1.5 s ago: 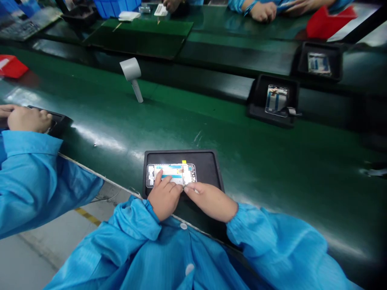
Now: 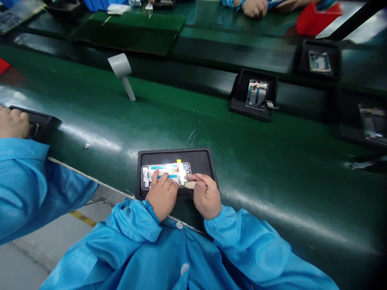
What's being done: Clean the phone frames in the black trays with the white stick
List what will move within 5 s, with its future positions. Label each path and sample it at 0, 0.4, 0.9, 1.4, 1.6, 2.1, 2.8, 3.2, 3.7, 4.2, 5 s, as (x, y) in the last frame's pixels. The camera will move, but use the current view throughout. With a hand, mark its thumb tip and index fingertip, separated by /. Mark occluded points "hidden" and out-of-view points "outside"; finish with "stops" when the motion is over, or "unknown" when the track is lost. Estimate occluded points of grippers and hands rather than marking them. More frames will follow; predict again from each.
white stick: (190, 185) (181, 185) (193, 173) (191, 171) (186, 168) (183, 167) (176, 166) (182, 164) (188, 162) (191, 163) (217, 138)
black tray with phone frame: (176, 172) (176, 172) (176, 172) (176, 172) (176, 172) (176, 172) (176, 172) (176, 172) (171, 174) (168, 177) (85, 111)
left hand: (175, 188)/(177, 187) (174, 188)/(177, 187) (174, 171)/(175, 166) (171, 170)/(171, 170) (172, 172)/(173, 168) (173, 172)/(174, 168) (170, 173)/(174, 169) (171, 169)/(171, 168) (142, 154)/(142, 151) (136, 159)/(135, 154) (130, 144)/(128, 142)
right hand: (198, 182)/(193, 177) (181, 185)/(176, 186) (205, 158)/(198, 160) (201, 154)/(193, 159) (195, 155)/(191, 154) (189, 160)/(186, 155) (173, 159)/(170, 162) (192, 150)/(186, 153) (201, 146)/(192, 150) (204, 144)/(194, 152) (219, 121)/(215, 122)

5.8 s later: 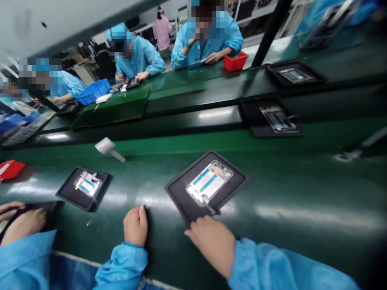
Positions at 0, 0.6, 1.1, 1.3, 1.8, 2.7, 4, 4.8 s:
white stick: hidden hidden hidden hidden (240, 276) (213, 242) (213, 229) (200, 216)
black tray with phone frame: (207, 187) (182, 224) (177, 224) stops
left hand: (145, 208)/(146, 208) (148, 224)/(148, 212) (186, 243)/(188, 230) (195, 249)/(196, 236) (196, 244)/(199, 240) (197, 243)/(199, 238) (190, 219)/(189, 216) (189, 222)/(191, 215)
right hand: (189, 229)/(195, 232) (210, 251)/(206, 238) (204, 250)/(203, 244) (203, 245)/(206, 251) (202, 234)/(204, 245) (223, 238)/(219, 227) (221, 212)/(215, 208) (205, 204)/(202, 196)

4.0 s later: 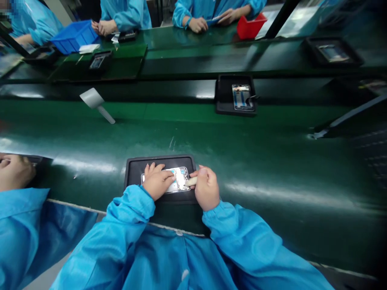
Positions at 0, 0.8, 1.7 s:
white stick: (192, 182) (183, 171) (181, 170)
right hand: (201, 169)/(197, 167) (189, 162)/(187, 157) (184, 158)/(180, 161)

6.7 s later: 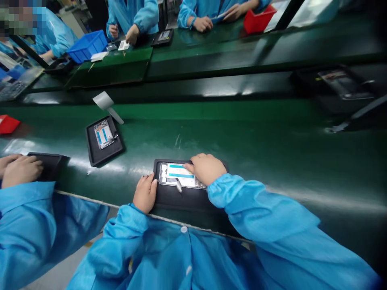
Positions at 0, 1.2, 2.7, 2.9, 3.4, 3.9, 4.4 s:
white stick: hidden hidden hidden hidden (213, 190) (214, 179) (210, 181)
phone frame with blue strips: (183, 176) (187, 182) (184, 174) stops
left hand: (156, 180)/(155, 174) (167, 172)/(168, 169) (193, 187)/(195, 186) (193, 188)/(196, 186) (193, 189)/(196, 188) (193, 186)/(196, 186) (194, 186)/(196, 186)
right hand: (186, 165)/(192, 164) (211, 172)/(210, 167) (205, 187)/(202, 182) (204, 187)/(201, 187) (203, 185)/(203, 196) (223, 169)/(218, 164) (216, 177)/(213, 171)

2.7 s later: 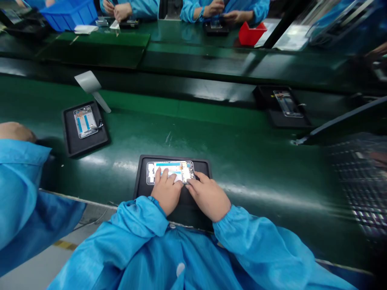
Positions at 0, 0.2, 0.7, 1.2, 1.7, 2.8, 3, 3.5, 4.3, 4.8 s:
white stick: hidden hidden (197, 189) (199, 178) (195, 181) (193, 176) (194, 176) (190, 165) (180, 164) (187, 166)
left hand: (178, 186)/(180, 185) (179, 186)/(181, 185) (179, 188)/(182, 186) (179, 185)/(181, 184) (179, 184)/(181, 184) (179, 171)/(179, 168) (175, 171)/(175, 171) (178, 171)/(179, 168) (175, 174)/(179, 166) (178, 170)/(179, 168)
right hand: (190, 186)/(187, 181) (189, 186)/(186, 185) (188, 184)/(187, 194) (208, 170)/(204, 164) (201, 177)/(199, 171) (202, 163)/(197, 162) (203, 161)/(197, 161) (198, 154)/(196, 152) (174, 160)/(172, 163) (194, 156)/(192, 155)

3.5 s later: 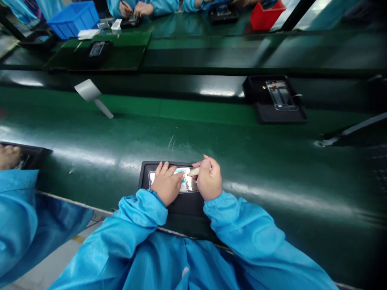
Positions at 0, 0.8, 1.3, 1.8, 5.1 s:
white stick: (194, 172) (182, 172) (191, 173) (192, 173) hidden
left hand: (181, 177)/(183, 173) (179, 180)/(183, 171) (182, 176)/(182, 173) (181, 179)/(184, 174) (152, 167)/(151, 161)
right hand: (203, 160)/(200, 157) (176, 167)/(174, 169) (197, 163)/(196, 160) (186, 167)/(183, 167) unknown

